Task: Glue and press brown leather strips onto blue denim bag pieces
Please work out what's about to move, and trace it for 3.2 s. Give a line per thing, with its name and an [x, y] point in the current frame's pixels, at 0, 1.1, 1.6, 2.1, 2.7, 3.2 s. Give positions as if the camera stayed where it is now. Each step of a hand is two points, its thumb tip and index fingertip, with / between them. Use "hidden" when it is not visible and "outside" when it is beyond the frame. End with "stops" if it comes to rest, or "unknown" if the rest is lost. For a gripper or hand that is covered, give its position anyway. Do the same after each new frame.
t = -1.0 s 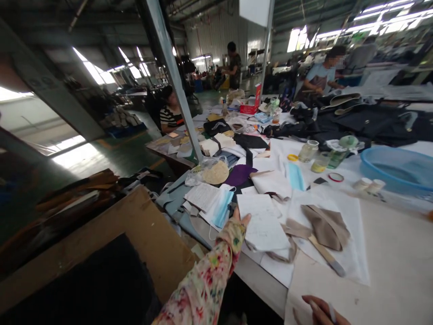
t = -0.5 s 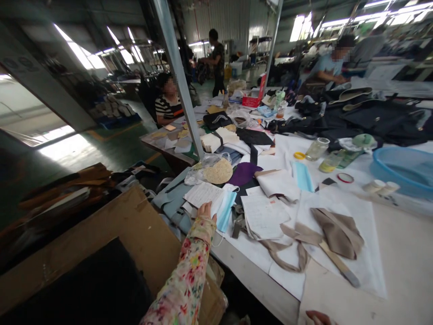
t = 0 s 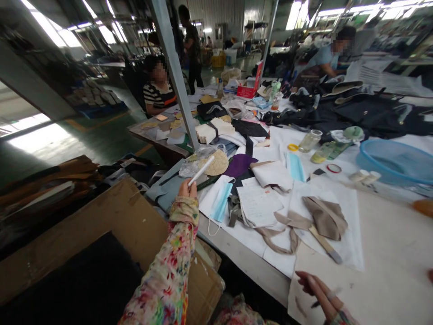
small white handwritten notepad: [202, 171] [220, 187] [220, 187] [220, 187] [231, 180] [328, 223]
slim silver pen: [326, 298] [242, 288] hidden hidden hidden hidden
left hand: [193, 185]/[193, 179] [248, 250]/[250, 249] [248, 238]/[249, 239] [227, 218]/[224, 214] [230, 192]/[226, 193] [310, 229]/[300, 226]
right hand: [313, 281]/[298, 278] [255, 287]/[250, 287] unknown

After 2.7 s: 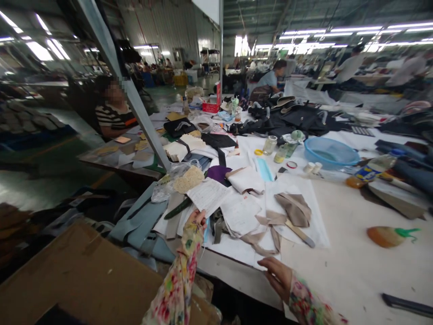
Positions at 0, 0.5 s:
small white handwritten notepad: [208, 196] [294, 217]
left hand: [209, 209]/[205, 211] [282, 227]/[275, 226]
right hand: [267, 271]/[258, 264] [328, 234]/[319, 223]

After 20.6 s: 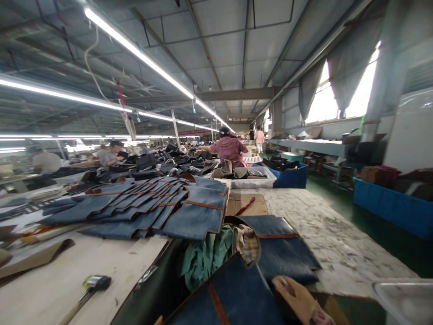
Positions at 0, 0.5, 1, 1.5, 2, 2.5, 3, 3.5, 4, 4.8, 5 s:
blue denim bag piece with brown strips: [227, 300] [226, 300] outside outside outside outside outside outside outside outside outside
small white hand tool: [319, 318] [255, 266] outside outside outside [290, 316] [280, 310] [261, 310] [234, 314] [236, 323] [236, 324]
right hand: [270, 273]/[266, 274] [254, 266]/[253, 271] outside outside outside [298, 320]/[286, 295] [292, 324]/[275, 310] outside/[258, 312] outside/[232, 314] outside outside/[233, 324]

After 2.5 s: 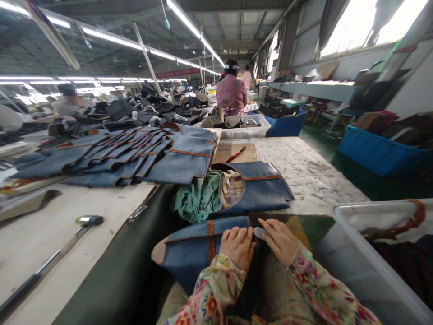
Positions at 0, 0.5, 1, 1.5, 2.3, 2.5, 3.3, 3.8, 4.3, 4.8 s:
blue denim bag piece with brown strips: [207, 248] [206, 249] [204, 247] [207, 251] [210, 260] [210, 260] [210, 259] [211, 253] [209, 262] [208, 265]
small white hand tool: [260, 233] [252, 230] [236, 231] [213, 235] [214, 241] [214, 241] [213, 241] [210, 235] [202, 241] [184, 243]
left hand: [253, 244]/[253, 229] [243, 243]/[246, 231] [231, 243]/[234, 233] [206, 251]/[210, 238] [200, 256]/[203, 240] [198, 259]/[202, 242] [203, 251]/[210, 242] [204, 255]/[211, 241] [194, 258]/[199, 240] [176, 259]/[181, 243]
right hand: [266, 235]/[260, 220] [260, 239]/[248, 231] [244, 242]/[233, 233] [221, 244]/[211, 236] [220, 245]/[212, 242] [220, 244]/[212, 241] [218, 244]/[213, 242] [214, 239]/[208, 235] [210, 244]/[201, 244] [188, 247]/[181, 248]

